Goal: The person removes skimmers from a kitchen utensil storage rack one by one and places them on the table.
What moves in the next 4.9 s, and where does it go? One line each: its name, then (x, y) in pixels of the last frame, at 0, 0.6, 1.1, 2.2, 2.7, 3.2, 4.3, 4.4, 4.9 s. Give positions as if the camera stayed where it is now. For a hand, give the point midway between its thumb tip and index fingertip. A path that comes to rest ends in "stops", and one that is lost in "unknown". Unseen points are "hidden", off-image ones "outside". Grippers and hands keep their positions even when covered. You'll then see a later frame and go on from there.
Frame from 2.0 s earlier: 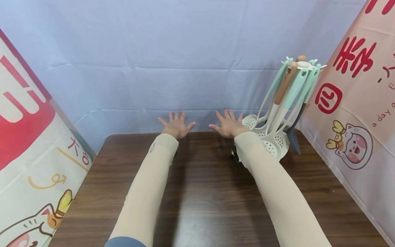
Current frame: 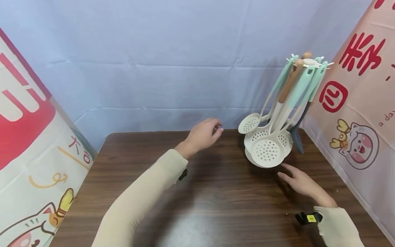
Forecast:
large cream skimmer with mint handle: (284, 119) (284, 119) (284, 119) (284, 120) (288, 122) (289, 117) (217, 123) (209, 125) (178, 136)
left hand: (227, 128) (245, 127) (264, 122) (291, 123) (291, 126) (294, 120) (225, 119) (218, 121) (187, 129)
right hand: (283, 167) (274, 159) (273, 159) (274, 159) (277, 162) unknown

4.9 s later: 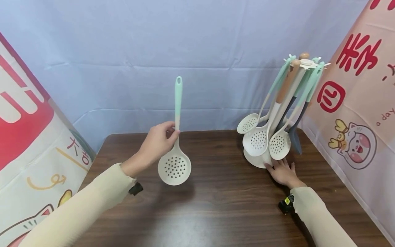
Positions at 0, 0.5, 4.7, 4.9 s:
large cream skimmer with mint handle: (177, 137) (151, 143) (103, 185) (103, 185)
left hand: (185, 130) (158, 136) (113, 171) (117, 159)

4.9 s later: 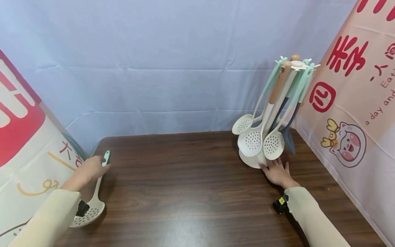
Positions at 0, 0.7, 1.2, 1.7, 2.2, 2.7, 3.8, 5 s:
left hand: (111, 162) (129, 142) (149, 132) (171, 127) (194, 123) (216, 120) (259, 110) (279, 102)

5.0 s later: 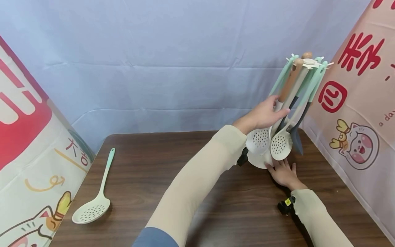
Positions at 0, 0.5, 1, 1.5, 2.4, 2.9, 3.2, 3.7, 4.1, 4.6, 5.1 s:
white skimmer with wooden handle: (275, 114) (277, 118) (274, 118) (276, 119) (271, 119) (266, 122) (257, 126) (237, 131) (223, 134) (198, 139) (171, 144)
left hand: (288, 102) (287, 106) (286, 110) (287, 110) (284, 108) (280, 110) (271, 113) (252, 117) (237, 120) (210, 121) (181, 125)

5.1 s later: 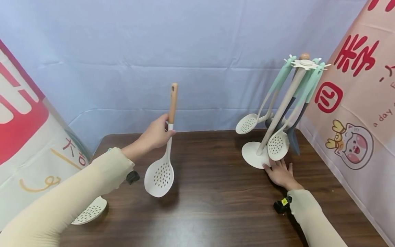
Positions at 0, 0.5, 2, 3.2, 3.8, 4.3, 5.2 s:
white skimmer with wooden handle: (169, 145) (144, 156) (133, 177) (134, 181) stops
left hand: (179, 126) (153, 137) (140, 162) (139, 164) (142, 169) stops

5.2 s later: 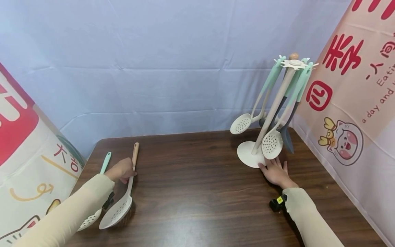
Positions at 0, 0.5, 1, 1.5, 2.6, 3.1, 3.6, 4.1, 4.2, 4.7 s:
left hand: (138, 173) (138, 173) (137, 173) (138, 171) (160, 141) (182, 132) (199, 121) (218, 115) (222, 113) (239, 107)

